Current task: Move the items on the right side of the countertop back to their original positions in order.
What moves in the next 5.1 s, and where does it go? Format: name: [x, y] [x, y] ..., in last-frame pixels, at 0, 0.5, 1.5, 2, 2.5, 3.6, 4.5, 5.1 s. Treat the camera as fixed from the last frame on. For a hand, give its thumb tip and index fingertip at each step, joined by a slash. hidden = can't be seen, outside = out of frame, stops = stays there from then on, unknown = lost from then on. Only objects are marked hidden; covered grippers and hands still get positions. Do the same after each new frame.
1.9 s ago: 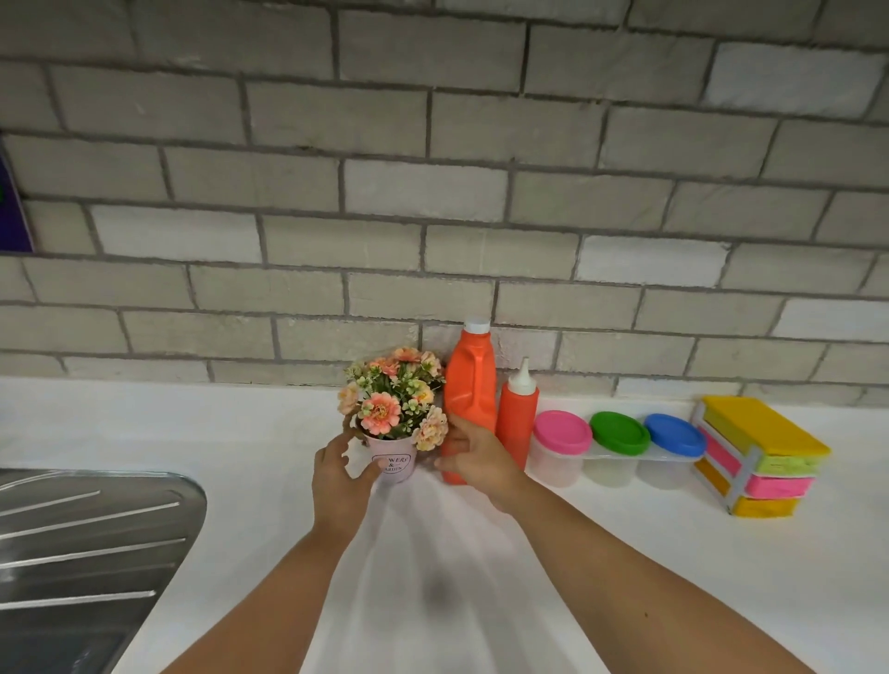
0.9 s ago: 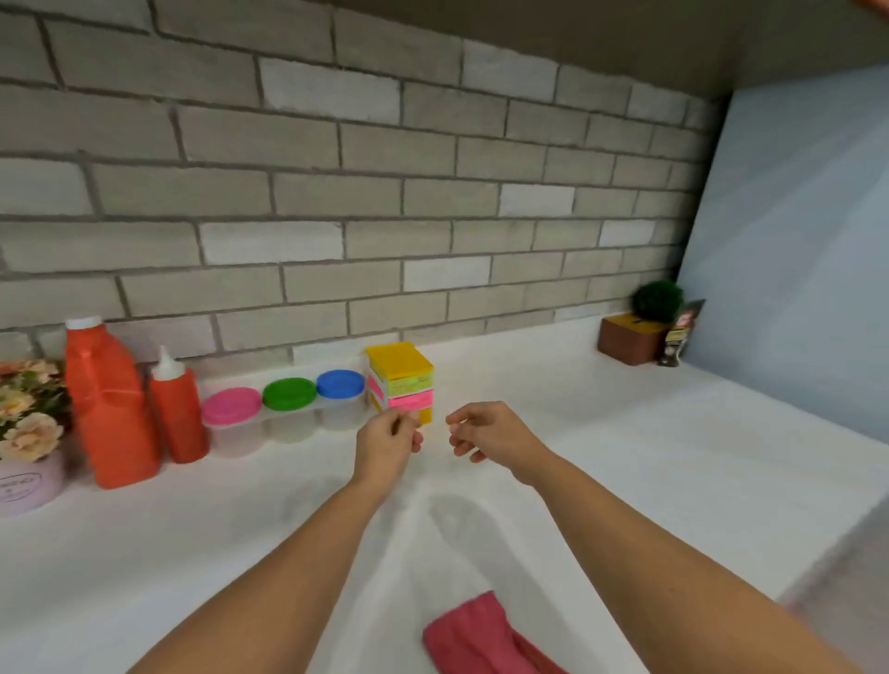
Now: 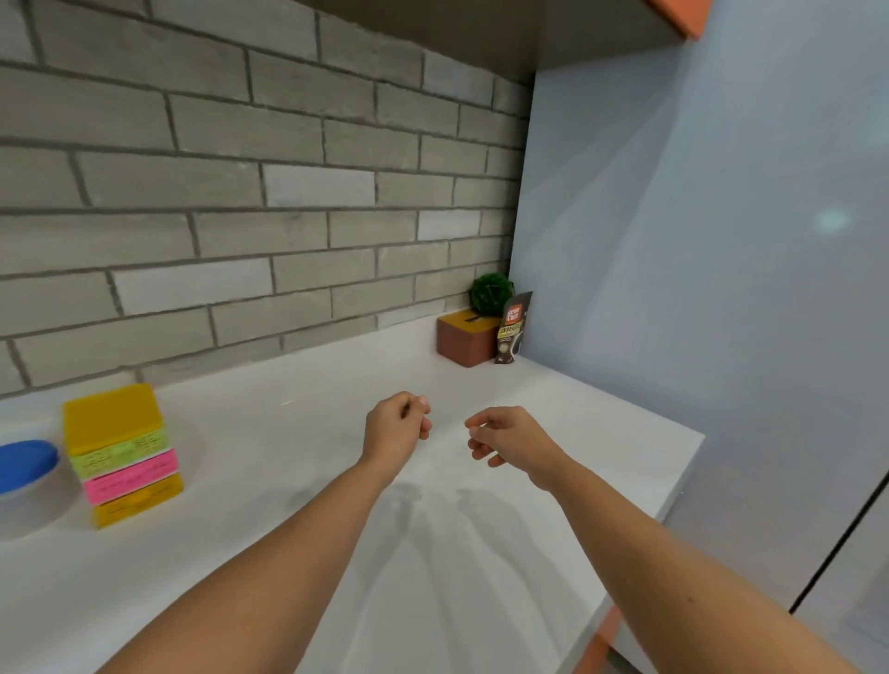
brown coffee granules pouch: [511, 328] [511, 328] [511, 328] [516, 331] [485, 333] [262, 398] [228, 402] [212, 405]
left hand: [417, 397]/[426, 414] [499, 367]/[507, 379] [496, 326]/[476, 313] [505, 325]/[484, 312] [481, 328]/[474, 332] [249, 402]/[249, 410] [238, 420]/[206, 428] [311, 388]/[291, 394]
right hand: [475, 430]/[466, 429] [556, 387]/[546, 388] [529, 311]/[518, 285] [520, 297]/[510, 303] [485, 290]/[477, 295] [293, 393]/[281, 366] [283, 407]/[269, 388] [366, 359]/[356, 350]

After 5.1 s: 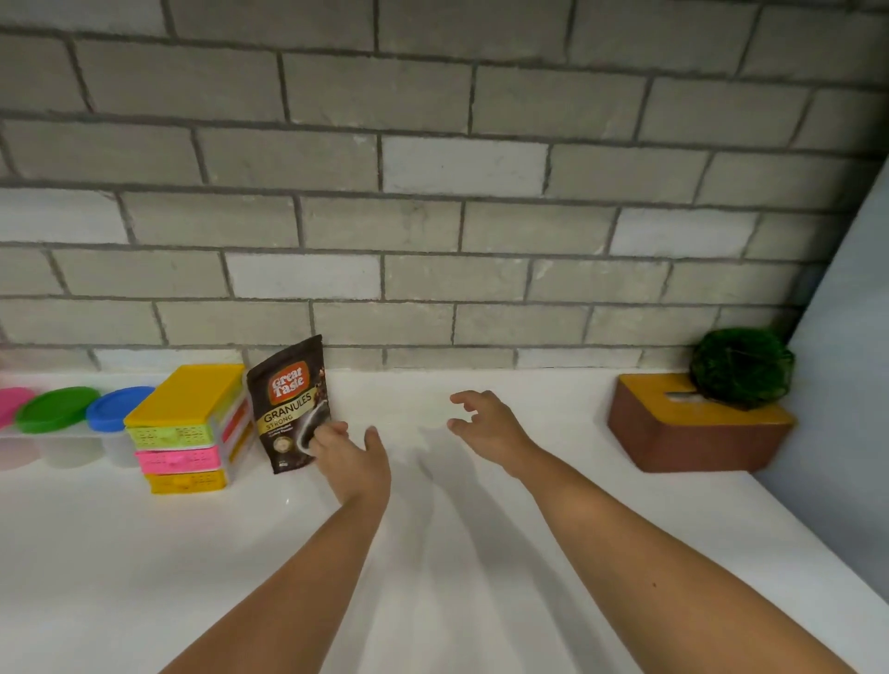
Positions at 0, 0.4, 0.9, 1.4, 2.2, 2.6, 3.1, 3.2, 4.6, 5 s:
green plant ball in wire frame: [742, 367] [742, 367] [723, 363] [718, 364] [573, 397] [546, 426] [555, 429] stops
brown tissue box with yellow lid: [697, 422] [697, 422] [697, 422] [697, 422] [697, 422] [697, 422] [697, 422] [697, 422] [693, 502] [532, 486]
left hand: [370, 430]/[346, 429] [539, 415]/[519, 401] [670, 407]/[669, 399] [680, 403]/[673, 393] [560, 376]/[563, 384] [531, 404]/[536, 410] [542, 393]/[512, 384] [570, 382]/[552, 366] [656, 471]/[635, 469] [477, 435]/[444, 470]
right hand: [449, 417]/[450, 397] [638, 405]/[633, 393] [730, 382]/[794, 357] [727, 379]/[776, 351] [597, 422]/[618, 375] [558, 454]/[579, 407] [616, 413]/[619, 382] [648, 410]/[652, 375] [757, 455]/[791, 471] [591, 434]/[626, 446]

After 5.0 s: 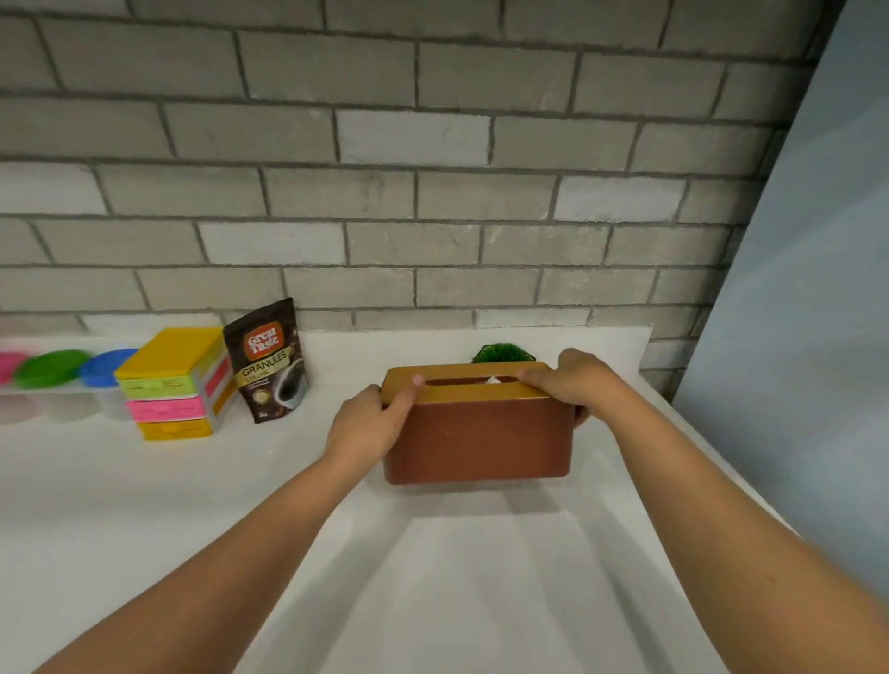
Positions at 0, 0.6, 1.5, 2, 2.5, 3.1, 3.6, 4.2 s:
brown tissue box with yellow lid: [478, 424] [386, 395] [386, 384] [377, 383] [383, 383] [383, 383] [383, 383] hidden
left hand: [417, 370]/[395, 406] [353, 412]/[331, 376] [347, 392]/[314, 355] [316, 373]/[297, 350] [243, 453]/[236, 431] outside outside outside
right hand: [518, 371]/[549, 380] [414, 369]/[436, 386] [451, 359]/[464, 343] [412, 349]/[425, 335] [319, 431]/[330, 409] outside outside outside

